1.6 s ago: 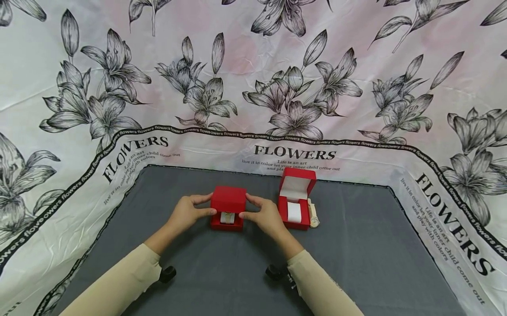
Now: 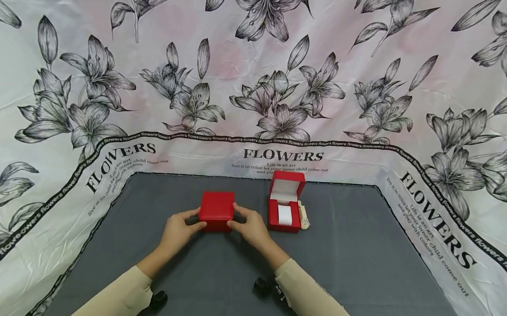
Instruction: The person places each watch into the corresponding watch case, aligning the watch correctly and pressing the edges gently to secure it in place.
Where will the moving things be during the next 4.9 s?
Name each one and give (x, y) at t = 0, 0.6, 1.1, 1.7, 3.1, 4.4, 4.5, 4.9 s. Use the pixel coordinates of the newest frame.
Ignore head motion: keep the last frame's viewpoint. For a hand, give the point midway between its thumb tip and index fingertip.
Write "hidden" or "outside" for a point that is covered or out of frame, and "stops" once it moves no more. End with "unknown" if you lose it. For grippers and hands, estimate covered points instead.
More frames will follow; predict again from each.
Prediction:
left hand: (208, 215) (207, 211) (228, 208) (266, 211) (288, 211) stops
right hand: (235, 212) (242, 218) (269, 218) (303, 211) (315, 211) (310, 219) stops

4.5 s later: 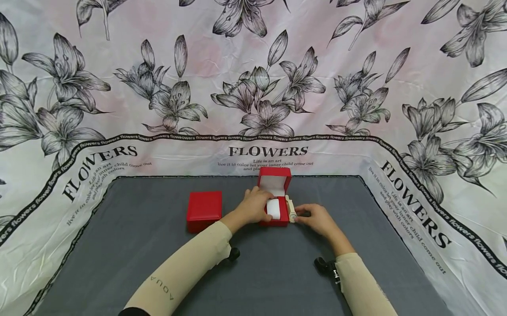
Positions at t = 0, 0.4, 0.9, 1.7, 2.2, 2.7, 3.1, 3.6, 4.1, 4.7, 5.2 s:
white watch cushion: (273, 209) (273, 208) (273, 208) (274, 206) (273, 204) (256, 210) (239, 222) (233, 230) (236, 234) (243, 243) (238, 235)
cream strap wristwatch: (292, 212) (291, 212) (292, 212) (294, 207) (293, 207) (285, 209) (277, 211) (265, 217) (255, 223) (250, 235) (244, 226)
left hand: (277, 207) (278, 206) (278, 206) (277, 204) (275, 202) (259, 208) (242, 220) (237, 229) (239, 233) (247, 240) (243, 233)
right hand: (298, 214) (297, 214) (297, 213) (300, 209) (298, 208) (291, 210) (284, 212) (273, 219) (263, 225) (256, 232) (253, 230)

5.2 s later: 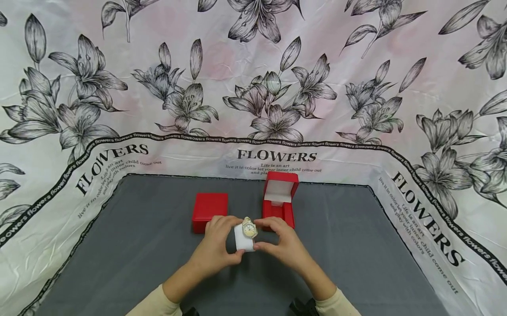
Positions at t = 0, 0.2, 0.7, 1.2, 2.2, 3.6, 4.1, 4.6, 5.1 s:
white watch cushion: (244, 238) (243, 235) (245, 234) (243, 231) (244, 227) (245, 234) stops

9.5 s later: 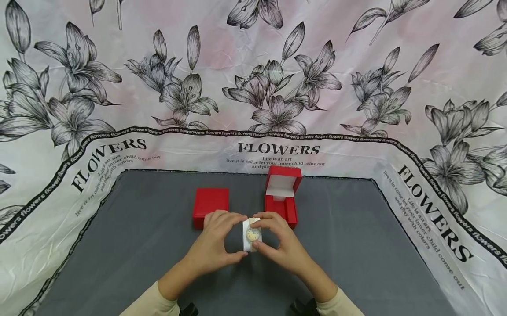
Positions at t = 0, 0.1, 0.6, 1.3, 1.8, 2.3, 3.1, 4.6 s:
white watch cushion: (252, 235) (252, 235) (253, 236) (258, 230) (270, 225) (279, 219) (286, 205) (281, 206)
cream strap wristwatch: (253, 234) (252, 236) (252, 237) (257, 230) (269, 223) (279, 216) (286, 202) (281, 203)
left hand: (251, 236) (252, 235) (252, 237) (257, 230) (269, 224) (278, 215) (287, 204) (283, 204)
right hand: (256, 236) (255, 236) (255, 235) (268, 229) (279, 224) (288, 218) (295, 204) (288, 205)

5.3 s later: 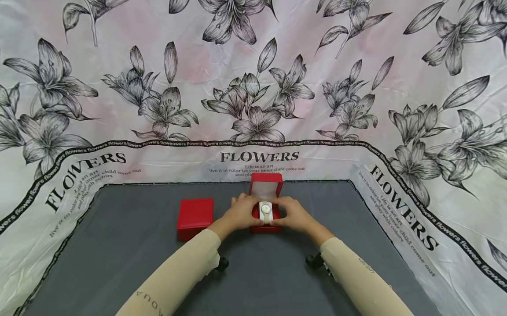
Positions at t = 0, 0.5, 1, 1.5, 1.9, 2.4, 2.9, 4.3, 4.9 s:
left hand: (268, 211) (267, 211) (267, 212) (263, 204) (256, 195) (253, 184) (257, 179) (259, 185) (259, 190)
right hand: (272, 211) (272, 211) (273, 211) (278, 207) (288, 202) (290, 191) (288, 183) (286, 187) (286, 191)

